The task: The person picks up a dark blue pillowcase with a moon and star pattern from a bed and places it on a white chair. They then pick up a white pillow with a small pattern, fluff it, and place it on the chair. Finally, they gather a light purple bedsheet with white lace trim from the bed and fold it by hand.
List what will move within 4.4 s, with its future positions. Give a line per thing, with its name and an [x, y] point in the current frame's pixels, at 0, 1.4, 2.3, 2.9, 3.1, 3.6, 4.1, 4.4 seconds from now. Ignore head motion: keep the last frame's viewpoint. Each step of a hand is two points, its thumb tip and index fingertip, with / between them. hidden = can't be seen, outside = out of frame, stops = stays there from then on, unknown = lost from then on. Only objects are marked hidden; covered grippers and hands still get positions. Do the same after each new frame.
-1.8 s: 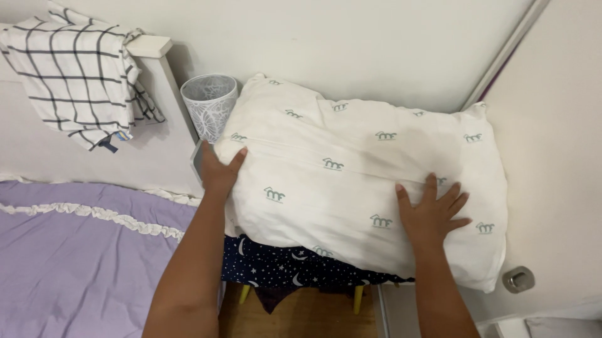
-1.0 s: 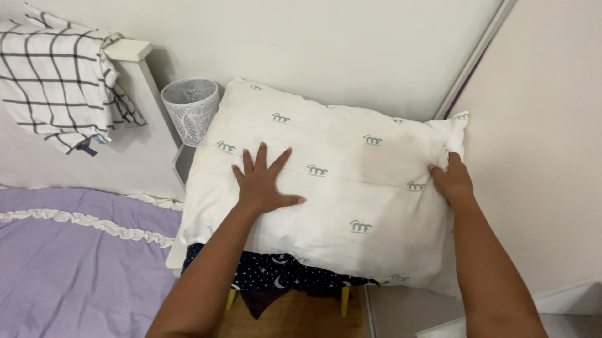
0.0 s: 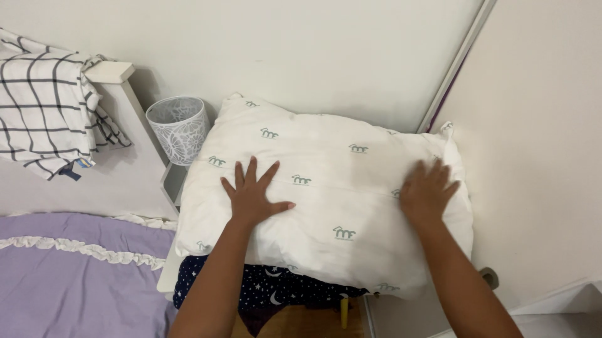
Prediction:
white pillow with small green logo pattern: [325, 197] [146, 292] [146, 292] [146, 292] [146, 292] hidden hidden hidden
left hand: [295, 210]/[277, 165] outside outside outside outside outside outside outside
right hand: [410, 180]/[426, 163] [196, 334]/[186, 316] outside outside outside outside outside outside

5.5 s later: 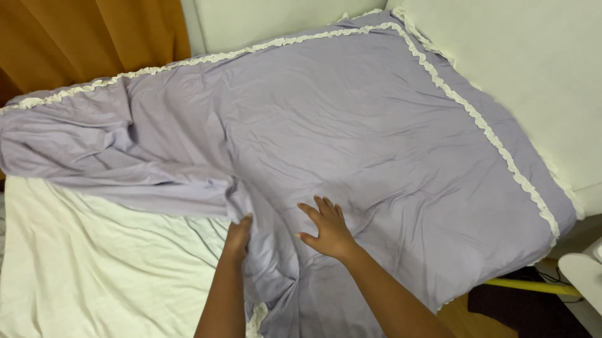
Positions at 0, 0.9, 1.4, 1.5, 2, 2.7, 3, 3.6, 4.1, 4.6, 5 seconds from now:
light purple bedsheet with white lace trim: [287, 169] [349, 178] [362, 185] [362, 185] [388, 184] [388, 195] [381, 193] [417, 197] [413, 207] [433, 210] [432, 210]
left hand: [250, 215]/[245, 211] [384, 243]/[377, 238] [276, 196]/[279, 190] [281, 188]/[278, 176] [409, 246]/[416, 226] [317, 193]/[317, 202] [293, 184]/[297, 182] [384, 264]/[391, 246] [354, 212]/[339, 205] [369, 247]/[394, 234] [367, 217]/[368, 205]
right hand: [298, 236]/[300, 205] [403, 251]/[405, 235] [465, 306]/[463, 292] [457, 288]/[458, 271] [395, 201]/[415, 173] [379, 288]/[380, 278] [390, 260]/[400, 224] [400, 224]/[393, 210] [380, 290]/[367, 280] [409, 187]/[389, 189] [388, 213]/[382, 194]

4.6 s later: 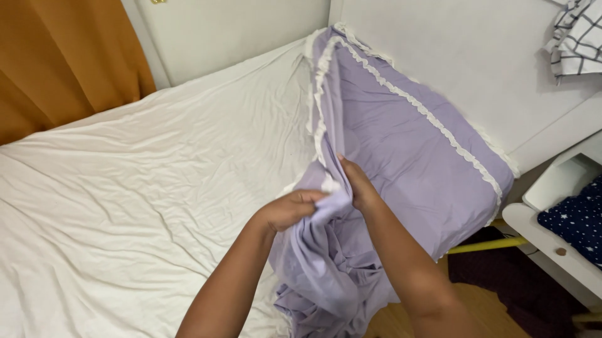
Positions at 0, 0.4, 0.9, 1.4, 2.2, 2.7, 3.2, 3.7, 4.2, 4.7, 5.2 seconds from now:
light purple bedsheet with white lace trim: [376, 183] [377, 185] [372, 186] [375, 196] [358, 222] [336, 222] [333, 230] [322, 246] [317, 245] [310, 254] [301, 220]
left hand: [313, 209]/[332, 195] [308, 185]/[311, 178] [298, 176]/[300, 166] [294, 213]/[320, 213] [308, 181]/[319, 175] [256, 144]/[273, 134] [297, 180]/[287, 146] [308, 172]/[308, 170] [267, 125]/[278, 127] [254, 150]/[242, 125] [337, 254]/[325, 221]
right hand: [340, 156]/[329, 164] [333, 186]/[326, 172] [319, 219]/[312, 215] [343, 183]/[345, 175] [345, 183]/[340, 167] [385, 194]/[386, 188] [364, 159]/[365, 155] [329, 210]/[333, 170] [374, 238]/[381, 216] [373, 206]/[371, 212] [373, 128]/[364, 124]

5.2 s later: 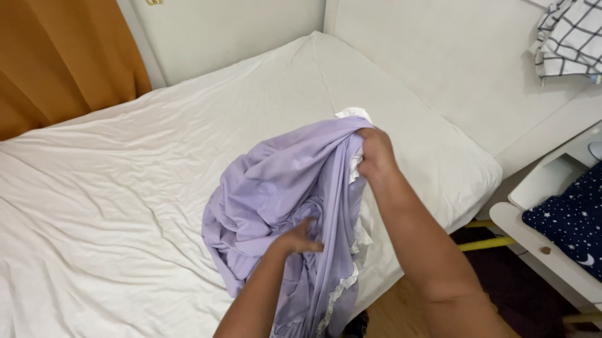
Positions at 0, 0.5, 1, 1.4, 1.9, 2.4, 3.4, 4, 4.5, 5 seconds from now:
light purple bedsheet with white lace trim: [287, 216] [330, 174] [335, 186] [312, 203] [335, 186] [307, 195] [310, 199] [313, 214] [300, 211] [305, 218]
left hand: [322, 250]/[312, 218] [340, 202]/[338, 199] [327, 112]/[329, 111] [366, 136]/[355, 126] [373, 214]/[356, 197] [344, 151]/[334, 150] [296, 198]/[297, 196] [342, 177]/[331, 157] [306, 191]/[305, 183] [322, 139]/[333, 126]
right hand: [355, 126]/[347, 123] [480, 26]/[463, 21] [408, 151]/[399, 144] [353, 187]/[348, 188] [457, 60]/[454, 58] [423, 138]/[421, 125] [424, 103]/[421, 105] [327, 182]/[324, 170] [394, 146]/[389, 133] [362, 183]/[388, 139]

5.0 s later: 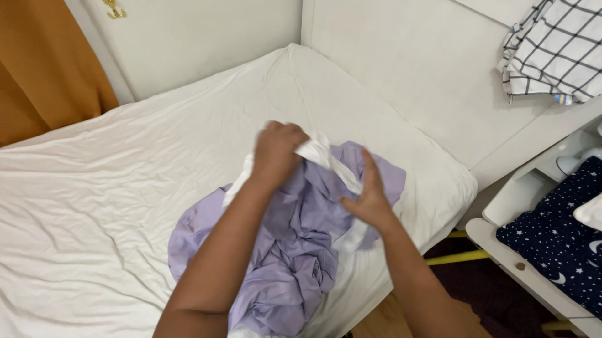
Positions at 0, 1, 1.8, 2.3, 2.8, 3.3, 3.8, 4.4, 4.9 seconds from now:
light purple bedsheet with white lace trim: [282, 235] [289, 234] [289, 235] [289, 225] [286, 230] [293, 230] [281, 226] [281, 217] [287, 226]
left hand: [297, 153]/[307, 139] [278, 153]/[278, 147] [312, 191]/[302, 185] [236, 220]/[233, 210] [266, 190]/[266, 193] [307, 184]/[305, 179] [270, 236]/[273, 240] [208, 143]/[206, 144] [288, 189]/[278, 178]
right hand: [341, 195]/[365, 150] [340, 194]/[343, 184] [321, 171]/[315, 165] [399, 150]/[394, 151] [353, 172]/[356, 159] [307, 177]/[304, 170] [348, 137]/[349, 129] [321, 166]/[330, 140] [304, 161]/[302, 155]

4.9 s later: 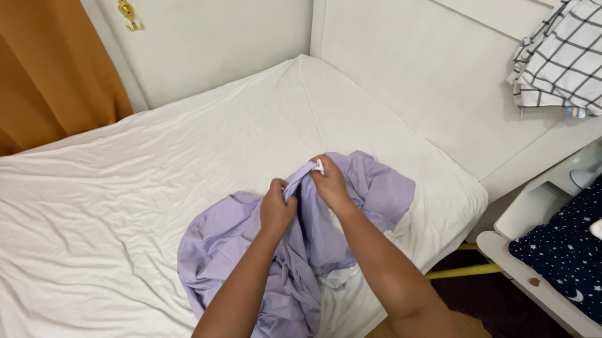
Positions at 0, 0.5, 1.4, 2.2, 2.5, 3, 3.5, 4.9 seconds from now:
light purple bedsheet with white lace trim: [293, 235] [290, 229] [291, 223] [294, 224] [297, 207] [302, 225] [294, 222] [293, 229]
left hand: [295, 197]/[285, 186] [237, 241]/[231, 233] [283, 185]/[276, 177] [210, 219]/[222, 213] [212, 147]/[203, 134] [316, 213]/[303, 187] [276, 172]/[279, 171] [289, 198]/[289, 189]
right hand: [311, 170]/[309, 164] [384, 147]/[382, 140] [295, 186]/[294, 177] [396, 140]/[401, 135] [371, 150]/[378, 152] [332, 167]/[341, 168] [336, 185]/[333, 173] [309, 200]/[315, 189]

